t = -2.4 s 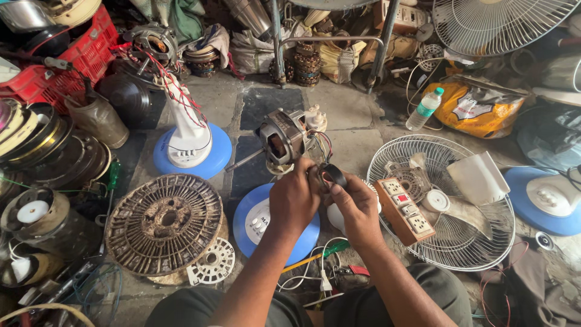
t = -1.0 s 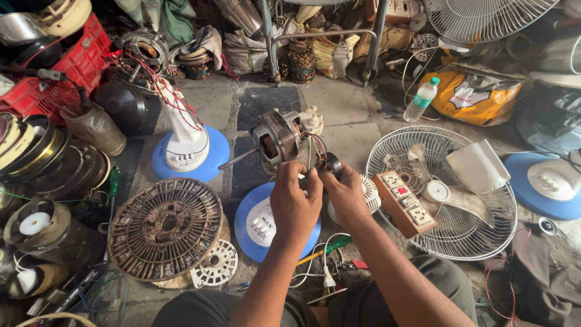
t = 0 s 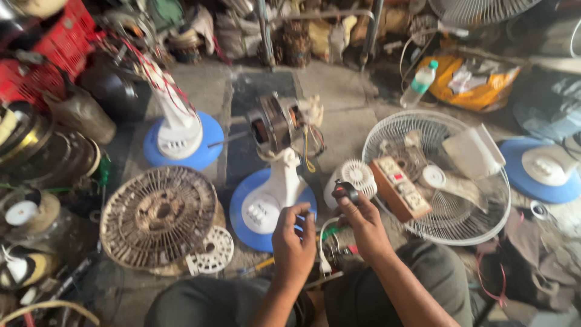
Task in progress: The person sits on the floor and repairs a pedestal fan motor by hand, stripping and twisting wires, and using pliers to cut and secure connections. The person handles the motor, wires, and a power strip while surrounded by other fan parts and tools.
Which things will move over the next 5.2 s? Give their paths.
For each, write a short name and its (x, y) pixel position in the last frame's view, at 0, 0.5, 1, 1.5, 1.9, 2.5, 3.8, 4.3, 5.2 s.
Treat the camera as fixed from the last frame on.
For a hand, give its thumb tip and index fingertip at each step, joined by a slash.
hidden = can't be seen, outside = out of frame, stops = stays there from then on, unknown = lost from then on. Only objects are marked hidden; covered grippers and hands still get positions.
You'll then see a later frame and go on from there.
black electrical tape roll: (345, 192) (327, 227) (316, 239) (301, 233) hidden hidden hidden hidden hidden
left hand: (311, 211)/(307, 202) (318, 213)/(312, 216) (297, 217)/(304, 228) (305, 226)/(299, 229) (246, 210)/(245, 214) (310, 270)/(312, 196) (324, 156)/(302, 142) (318, 160)/(311, 152) (308, 155)/(305, 138)
right hand: (342, 200)/(337, 194) (328, 243)/(323, 227) (331, 233)/(323, 236) (309, 237)/(306, 230) (314, 290)/(310, 281) (335, 250)/(331, 242) (343, 158)/(338, 160) (336, 154)/(331, 157) (320, 157)/(315, 152)

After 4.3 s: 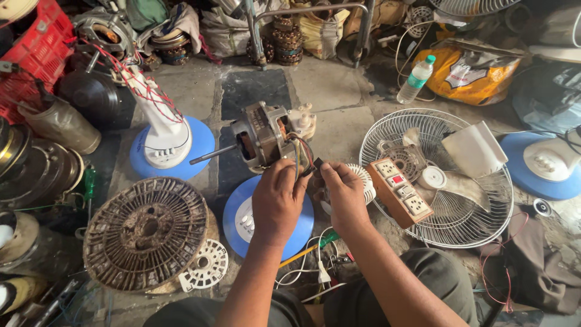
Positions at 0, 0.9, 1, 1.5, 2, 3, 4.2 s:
left hand: (306, 176)/(297, 169) (294, 172)/(289, 154) (293, 172)/(288, 153) (300, 173)/(295, 163) (297, 174)/(294, 160) (299, 172)/(294, 167) (258, 236)/(256, 221)
right hand: (326, 166)/(321, 169) (308, 171)/(302, 165) (306, 171)/(301, 167) (321, 164)/(309, 170) (309, 171)/(307, 170) (306, 173)/(308, 165) (305, 158)/(301, 163)

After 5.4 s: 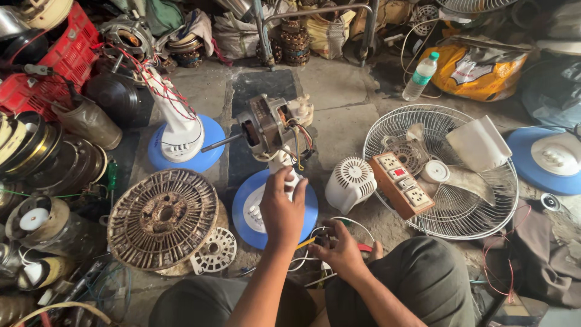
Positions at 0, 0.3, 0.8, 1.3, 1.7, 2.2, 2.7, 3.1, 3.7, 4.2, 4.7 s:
black electrical tape roll: (324, 240) (328, 221) (322, 178) (314, 189) (305, 199) (309, 224) (314, 248) (303, 258) (304, 271) (295, 249) hidden
pedestal fan motor with loose wires: (268, 125) (268, 124) (267, 124) (273, 126) (267, 128) (263, 132) (265, 139) stops
left hand: (304, 183)/(291, 175) (306, 172)/(300, 172) (295, 169)/(294, 173) (288, 178)/(293, 181) (287, 185)/(287, 183) (286, 201)/(280, 188) (302, 246)/(299, 242) (296, 246)/(291, 246) (298, 243)/(307, 254) (288, 240)/(289, 246) (315, 268)/(300, 226)
right hand: (312, 247)/(321, 224) (323, 232)/(324, 217) (307, 177)/(311, 165) (301, 187)/(302, 179) (297, 180)/(298, 181) (298, 199)/(300, 181) (305, 262)/(307, 224) (305, 263)/(310, 263) (313, 257)/(312, 230) (299, 249)/(293, 250) (332, 274)/(325, 260)

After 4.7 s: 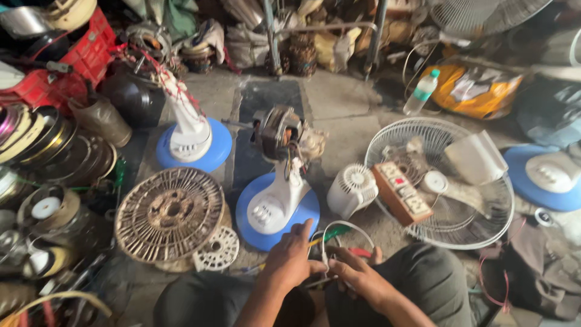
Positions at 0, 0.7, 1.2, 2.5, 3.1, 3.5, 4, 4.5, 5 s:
left hand: (319, 261)/(306, 220) (313, 281)/(300, 221) (291, 185)/(287, 186) (279, 194)/(274, 192) (279, 188)/(276, 186) (281, 191)/(280, 186) (281, 193)/(278, 182) (279, 188)/(276, 183) (274, 183)/(271, 177)
right hand: (335, 268)/(328, 256) (316, 269)/(317, 275) (307, 180)/(301, 185) (290, 186)/(288, 191) (298, 193)/(294, 186) (294, 184)/(292, 192) (292, 183)/(287, 189) (300, 192)/(294, 191) (323, 243)/(329, 230)

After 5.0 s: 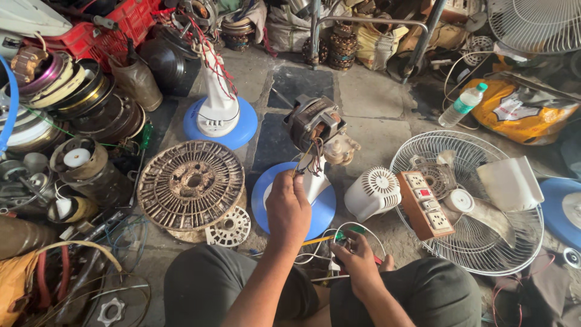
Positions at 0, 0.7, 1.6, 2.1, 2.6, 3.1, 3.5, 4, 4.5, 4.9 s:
black electrical tape roll: (346, 243) (344, 245) (358, 178) (365, 177) (342, 277) (330, 270) (323, 259) (338, 248) (308, 243) (319, 254)
left hand: (299, 178)/(297, 171) (320, 175)/(318, 164) (325, 174)/(319, 168) (326, 175)/(328, 166) (326, 262)/(320, 250) (318, 263)/(316, 257) (311, 245)/(307, 245) (312, 224)/(325, 246) (316, 239)/(310, 246) (278, 216)/(277, 220)
right hand: (336, 245)/(343, 232) (346, 238)/(345, 228) (339, 164)/(344, 166) (353, 168)/(353, 170) (340, 250)/(334, 252) (326, 275)/(329, 261) (331, 266)/(327, 261) (351, 248)/(345, 248) (319, 252)/(315, 245) (313, 299)/(317, 296)

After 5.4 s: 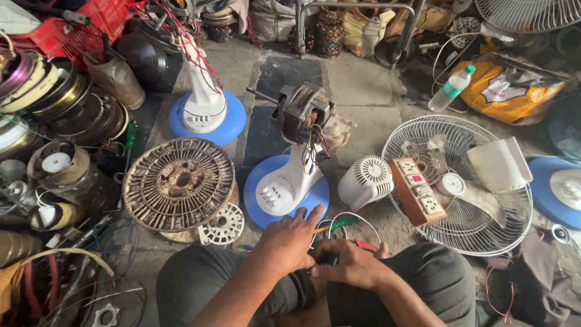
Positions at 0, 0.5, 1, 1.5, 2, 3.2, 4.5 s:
pedestal fan motor with loose wires: (304, 113) (304, 113) (303, 107) (298, 108) (294, 108) stops
left hand: (309, 266)/(317, 203) (293, 176)/(292, 157) (311, 153)/(313, 142) (311, 156)/(310, 148) (312, 175)/(309, 155) (307, 165)/(298, 161) (308, 165)/(308, 156)
right hand: (314, 274)/(313, 264) (335, 203)/(333, 205) (326, 163)/(325, 162) (325, 166)/(324, 161) (327, 170)/(325, 162) (322, 161)/(320, 163) (320, 174)/(326, 170)

